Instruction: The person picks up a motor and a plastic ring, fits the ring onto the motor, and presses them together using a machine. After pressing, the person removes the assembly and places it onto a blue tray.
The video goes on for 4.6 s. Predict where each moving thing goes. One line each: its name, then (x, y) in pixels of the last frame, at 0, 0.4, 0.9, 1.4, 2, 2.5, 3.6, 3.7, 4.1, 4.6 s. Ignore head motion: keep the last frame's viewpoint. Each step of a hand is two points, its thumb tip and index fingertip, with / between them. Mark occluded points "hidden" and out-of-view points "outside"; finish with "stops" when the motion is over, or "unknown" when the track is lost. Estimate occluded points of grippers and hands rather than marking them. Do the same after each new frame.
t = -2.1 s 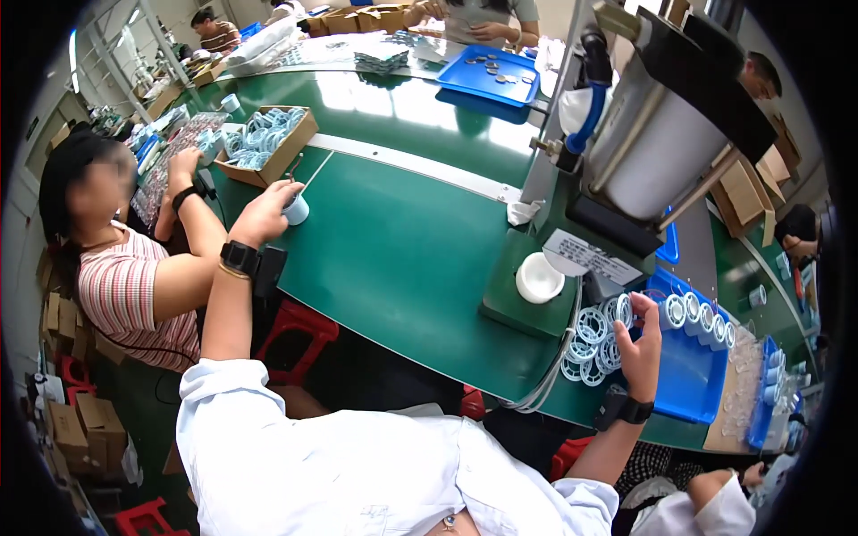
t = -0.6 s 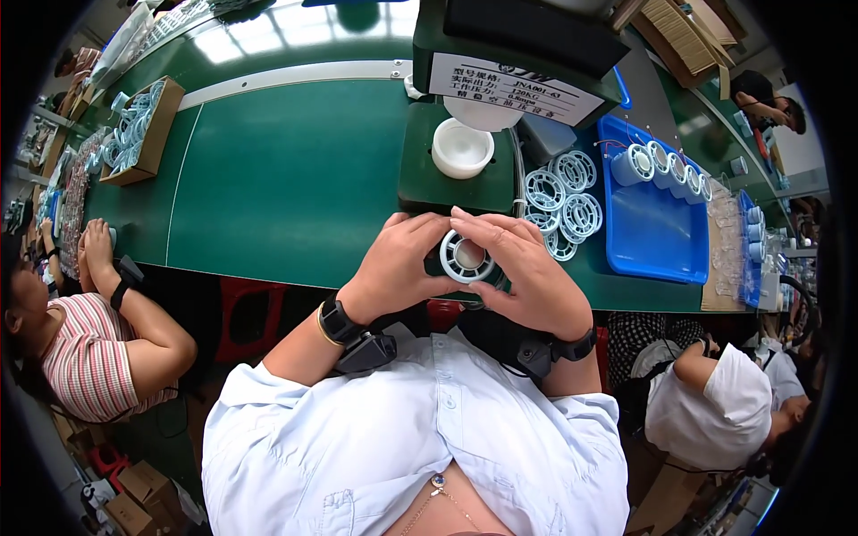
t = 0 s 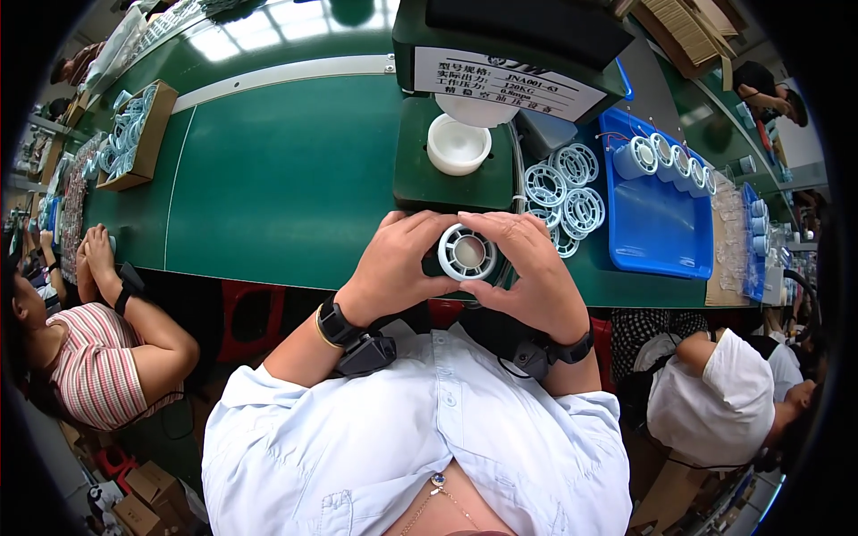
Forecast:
light blue cylindrical motor: (466, 252) (465, 254) (462, 250) (457, 131) (459, 143) (462, 130) (703, 220) stops
light blue spoked plastic ring: (466, 252) (465, 254) (462, 250) (459, 122) (461, 132) (464, 124) (711, 218) stops
light blue spoked plastic ring: hidden hidden hidden hidden hidden hidden hidden hidden (567, 169) (527, 170)
left hand: (457, 280)/(462, 224) (458, 281)/(461, 224) (458, 281)/(458, 220) (462, 165)/(446, 116) (408, 129)/(407, 97) (382, 143)/(385, 116) (379, 142)/(384, 116) (382, 143)/(388, 116) (387, 152)/(393, 117) (396, 150)/(401, 113)
right hand: (465, 289)/(461, 220) (464, 294)/(464, 220) (504, 256)/(529, 194) (584, 201)/(595, 169) (543, 154)/(539, 134) (461, 142)/(481, 90) (597, 174)/(604, 147) (574, 182)/(581, 150) (541, 188)/(554, 146) (530, 203)/(523, 173)

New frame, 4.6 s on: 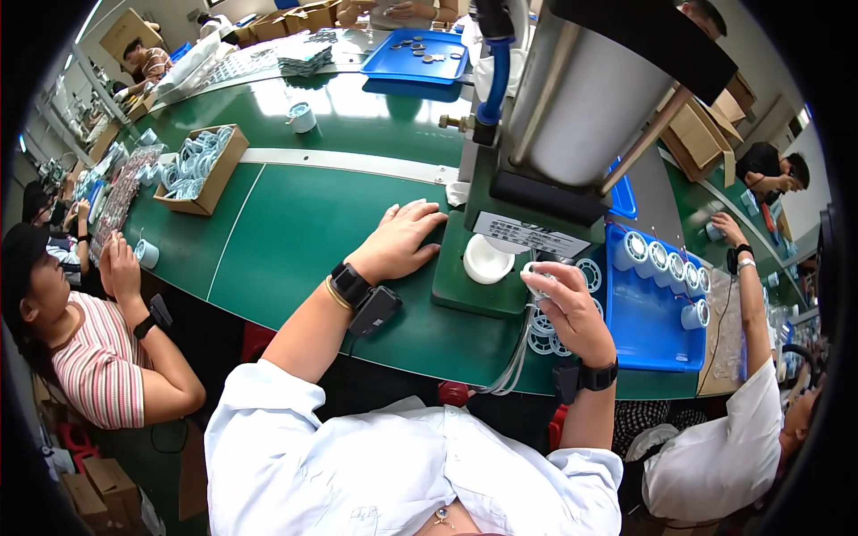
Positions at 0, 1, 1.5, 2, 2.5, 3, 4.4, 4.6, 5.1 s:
right hand: (538, 306)/(535, 281) (521, 300)/(532, 276) (529, 301)/(541, 271) (546, 295)/(556, 263) (543, 297)/(553, 261) (522, 294)/(536, 260) (526, 296)/(538, 259) (523, 295)/(534, 256) (544, 300)/(553, 263)

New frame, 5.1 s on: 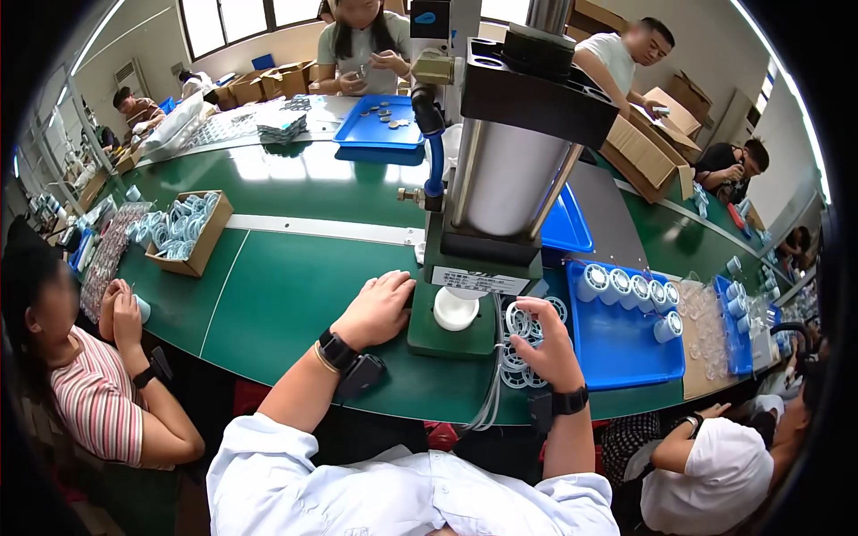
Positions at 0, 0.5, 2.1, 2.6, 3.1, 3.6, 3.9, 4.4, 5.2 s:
light blue cylindrical motor: (141, 310) (141, 310) (141, 310) (141, 310) (141, 310) (141, 310) (275, 285) (379, 354) (455, 391)
light blue spoked plastic ring: (521, 319) (525, 322) (526, 320) (527, 320) (527, 320) (524, 321) (530, 323) (531, 317) (456, 395)
right hand: (515, 340)/(520, 305) (516, 342)/(521, 308) (518, 340)/(523, 306) (519, 339)/(523, 307) (519, 340)/(523, 307) (519, 340)/(521, 308) (523, 342)/(524, 308) (519, 343)/(523, 307) (451, 419)/(451, 368)

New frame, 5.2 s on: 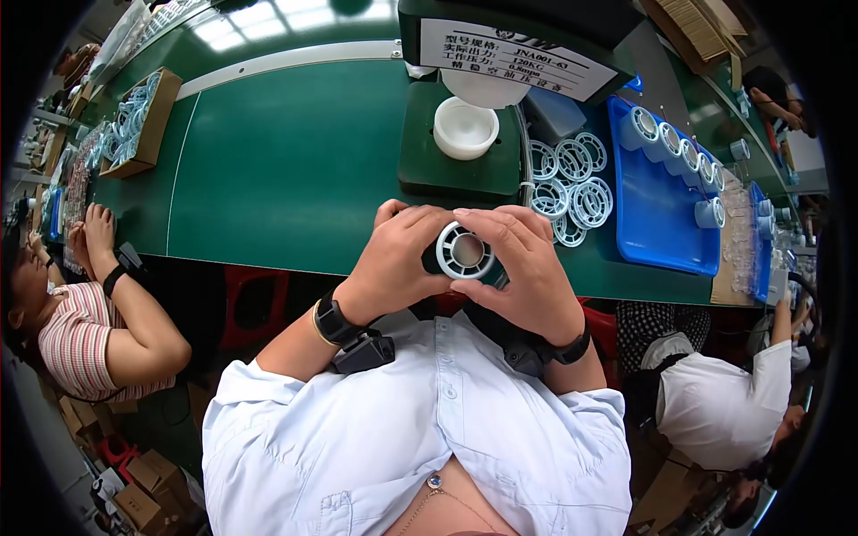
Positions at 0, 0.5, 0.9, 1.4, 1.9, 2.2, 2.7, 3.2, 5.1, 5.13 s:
light blue cylindrical motor: (465, 249) (466, 251) (465, 251) (464, 252) (465, 251) (439, 157) (466, 118) (690, 202) stops
light blue spoked plastic ring: (465, 249) (468, 251) (464, 250) (462, 252) (464, 251) (437, 158) (468, 111) (701, 200) stops
left hand: (455, 275)/(462, 220) (456, 278)/(462, 222) (461, 281)/(466, 223) (454, 281)/(461, 222) (462, 284)/(464, 223) (460, 205)/(443, 130) (478, 151)/(462, 104) (371, 96)/(371, 87) (375, 127)/(369, 120) (375, 127)/(368, 119)
right hand: (460, 286)/(459, 218) (456, 290)/(463, 212) (499, 268)/(530, 188) (459, 290)/(464, 221) (490, 264)/(518, 191) (556, 226)/(574, 184) (569, 206)/(572, 174) (550, 144)/(546, 120) (590, 153)/(592, 127) (587, 154)/(588, 126)

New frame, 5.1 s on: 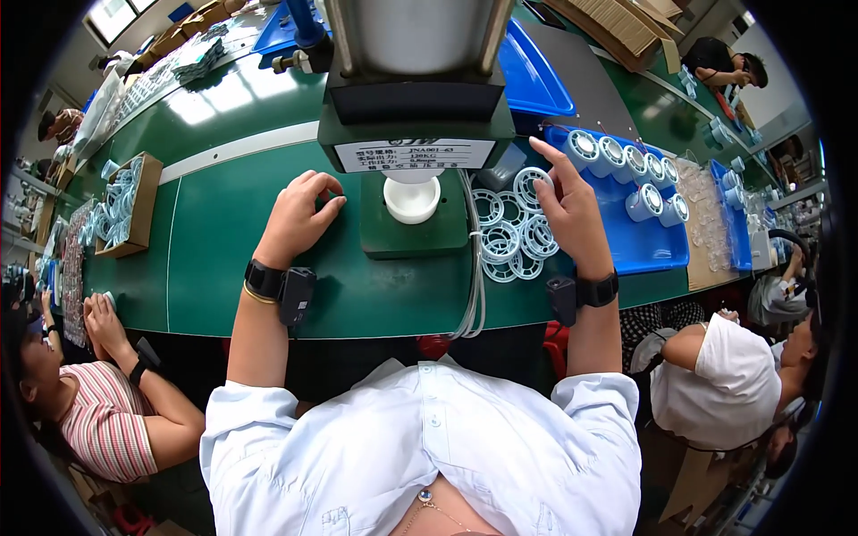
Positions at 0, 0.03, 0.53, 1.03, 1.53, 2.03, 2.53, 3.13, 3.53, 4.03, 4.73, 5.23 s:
light blue cylindrical motor: (107, 300) (107, 300) (107, 300) (179, 258) (300, 258) (387, 292) (431, 296) (429, 297) (392, 180) (415, 184) (414, 191) (578, 171)
light blue spoked plastic ring: (534, 188) (529, 187) (538, 190) (563, 184) (530, 240) (504, 261) (436, 295) (434, 297) (397, 174) (419, 175) (415, 179) (578, 168)
left hand: (338, 201)/(332, 195) (337, 201)/(331, 194) (350, 200)/(346, 191) (199, 261)/(188, 221) (305, 276)/(291, 230) (387, 320)/(379, 268) (440, 323)/(426, 271) (438, 325)/(423, 273) (407, 218)/(386, 165) (428, 211)/(413, 159) (349, 203)/(338, 170) (340, 208)/(335, 168)
right hand: (532, 186)/(530, 161) (530, 188)/(527, 161) (552, 188)/(547, 183) (584, 176)/(574, 179) (513, 243)/(517, 221) (505, 296)/(497, 252) (430, 326)/(430, 265) (439, 311)/(460, 238) (524, 238)/(538, 204) (505, 190)/(510, 165) (442, 204)/(442, 165) (558, 184)/(582, 150)

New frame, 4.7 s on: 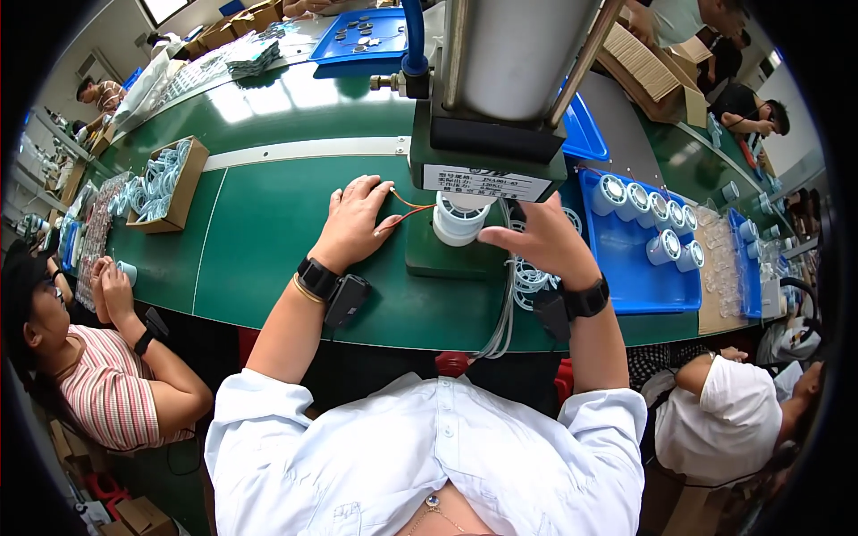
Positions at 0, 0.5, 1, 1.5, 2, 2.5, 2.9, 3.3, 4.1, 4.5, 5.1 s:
light blue cylindrical motor: (460, 217) (607, 215) (647, 240) stops
light blue spoked plastic ring: (463, 206) (608, 212) (655, 235) stops
light blue cylindrical motor: (126, 273) (126, 273) (126, 273) (126, 273) (126, 273) (126, 273) (191, 252) (325, 265) (471, 308) (473, 310) (457, 245)
light blue spoked plastic ring: (566, 223) (566, 223) (566, 222) (570, 210) (560, 214) (580, 216) (578, 208) (561, 219) (473, 309) (475, 312) (434, 234)
left hand: (393, 221)/(386, 188) (383, 224)/(383, 185) (386, 223)/(383, 184) (385, 227)/(382, 190) (386, 231)/(381, 194) (361, 215)/(357, 186) (199, 256)/(192, 228) (326, 277)/(321, 231) (468, 337)/(470, 287) (467, 337)/(468, 288) (442, 268)/(432, 213)
right hand: (485, 233)/(488, 197) (588, 225)/(613, 195) (570, 234)/(579, 210) (578, 213)/(576, 204) (572, 219)/(562, 206) (594, 217)/(594, 222) (589, 215)/(589, 222) (571, 222)/(577, 226) (469, 337)/(480, 309) (464, 344)/(473, 283) (559, 270)/(581, 241)

